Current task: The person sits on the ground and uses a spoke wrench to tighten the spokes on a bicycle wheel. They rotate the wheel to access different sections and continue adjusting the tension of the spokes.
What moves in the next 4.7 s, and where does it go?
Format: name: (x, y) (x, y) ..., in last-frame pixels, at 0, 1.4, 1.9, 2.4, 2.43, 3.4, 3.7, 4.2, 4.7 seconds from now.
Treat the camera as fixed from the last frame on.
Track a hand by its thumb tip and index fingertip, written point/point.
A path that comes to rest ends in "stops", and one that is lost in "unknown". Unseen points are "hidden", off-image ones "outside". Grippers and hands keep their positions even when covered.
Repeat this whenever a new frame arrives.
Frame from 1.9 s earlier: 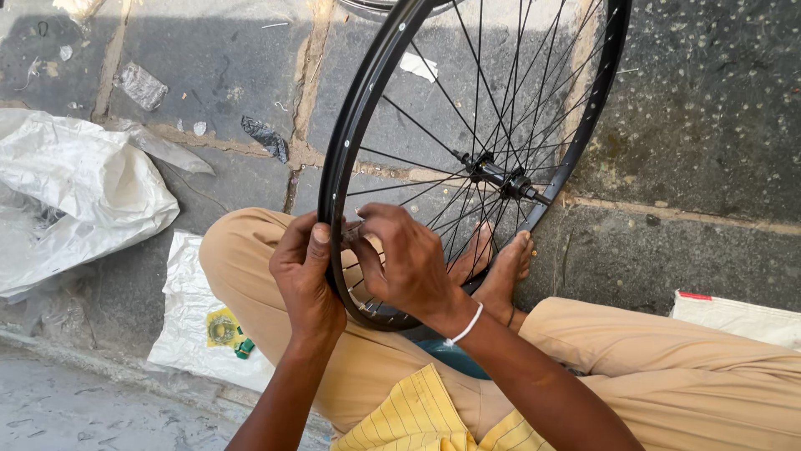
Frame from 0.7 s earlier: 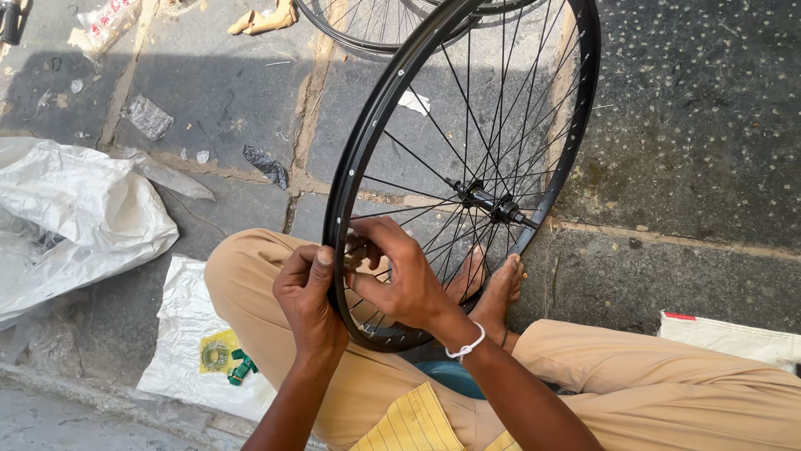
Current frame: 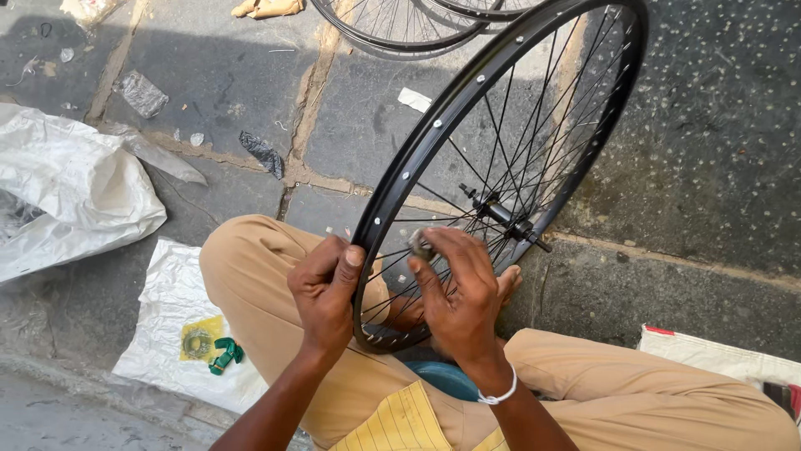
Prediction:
black spoked bicycle wheel: (499, 213) (493, 207) (493, 203) (496, 204) (495, 205) (490, 204) (493, 203) (486, 211) (495, 197)
round metal spoke wrench: (422, 246) (373, 263) (367, 267) (379, 265) (374, 270) (375, 262) (370, 260) (382, 257) (362, 262)
left hand: (355, 249)/(349, 280) (338, 258)/(349, 255) (339, 256)/(353, 254) (347, 260)/(357, 256) (346, 259)/(355, 256) (346, 260)/(353, 254) (343, 251)/(353, 257) (316, 246)/(341, 238) (327, 264)/(340, 266)
right hand: (407, 259)/(424, 227) (375, 278)/(389, 260) (388, 299)/(379, 270) (372, 282)/(377, 240) (378, 285)/(381, 251) (373, 279)/(370, 238) (377, 280)/(382, 264) (379, 266)/(379, 246) (370, 299)/(364, 234)

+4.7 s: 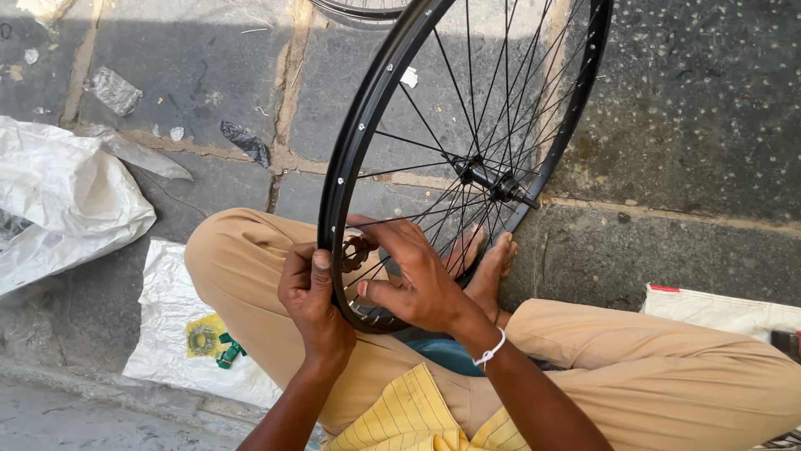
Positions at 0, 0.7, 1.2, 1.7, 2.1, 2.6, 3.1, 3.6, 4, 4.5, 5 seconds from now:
black spoked bicycle wheel: (486, 177) (493, 182) (496, 183) (491, 180) (492, 180) (496, 176) (499, 185) stops
round metal spoke wrench: (354, 253) (365, 255) (374, 265) (371, 259) (370, 253) (371, 253) (369, 250) (367, 251) (365, 247) (366, 245) (367, 257)
left hand: (319, 258)/(333, 259) (334, 264)/(340, 253) (347, 264)/(349, 250) (343, 268)/(356, 251) (344, 254)/(352, 242) (338, 253)/(347, 242) (342, 258)/(361, 245) (333, 251)/(347, 247) (334, 255)/(348, 241) (336, 256)/(353, 242) (336, 251)/(346, 245)
right hand: (365, 290)/(354, 224) (368, 286)/(375, 268) (372, 263)/(378, 250) (364, 263)/(378, 245) (369, 263)/(379, 249) (373, 256)/(379, 235) (365, 268)/(380, 255) (364, 270)/(376, 256) (362, 262)/(377, 246) (362, 274)/(374, 260) (365, 262)/(375, 248)

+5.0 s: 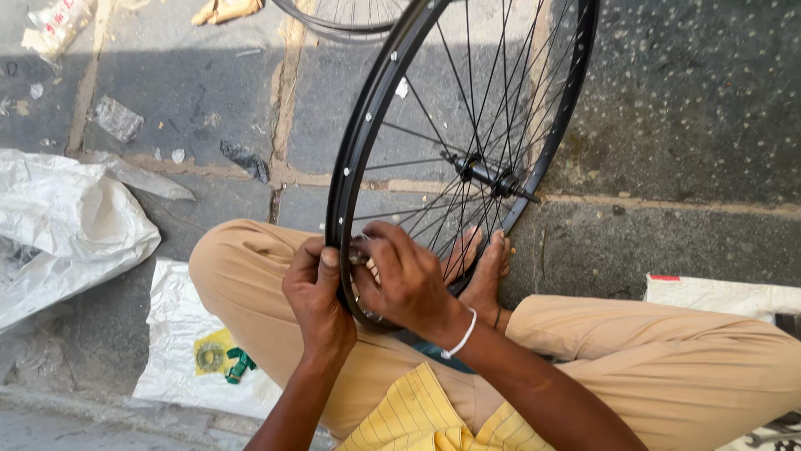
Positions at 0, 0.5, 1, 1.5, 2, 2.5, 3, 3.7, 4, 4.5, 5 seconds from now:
black spoked bicycle wheel: (486, 173) (473, 181) (474, 173) (468, 177) (468, 179) (452, 184) (465, 181) (468, 184) (476, 177) stops
round metal spoke wrench: (359, 252) (358, 244) (350, 251) (341, 253) (365, 254) (374, 261) (362, 264) (353, 266) (360, 267) (355, 259) (359, 259)
left hand: (328, 247)/(338, 242) (286, 238)/(330, 236) (320, 253)/(334, 260) (308, 252)/(323, 251) (334, 255)/(345, 255) (338, 251)/(348, 256) (333, 254)/(345, 250) (329, 259)/(340, 257) (330, 262)/(336, 253) (324, 257)/(334, 262) (328, 263)/(341, 255)
right hand: (358, 257)/(366, 242) (357, 265)/(369, 245) (365, 282)/(355, 245) (345, 279)/(340, 233) (369, 259)/(363, 227) (365, 282)/(359, 254) (373, 279)/(373, 261) (366, 286)/(370, 269) (372, 267)/(358, 235) (372, 274)/(365, 254) (369, 280)/(372, 244)

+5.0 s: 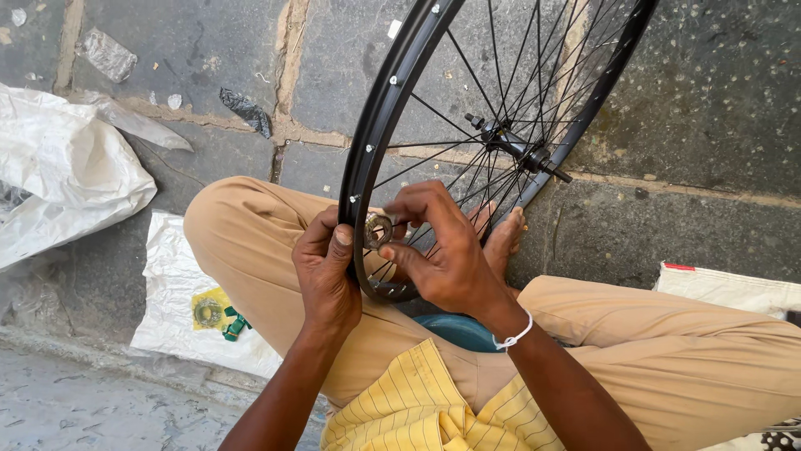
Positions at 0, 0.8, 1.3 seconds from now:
round metal spoke wrench: (377, 229) (377, 234) (389, 195)
left hand: (342, 232)/(356, 223) (346, 232)/(361, 219) (329, 195)/(356, 208)
right hand: (386, 253)/(392, 214) (382, 231)/(382, 214) (388, 219)/(407, 184)

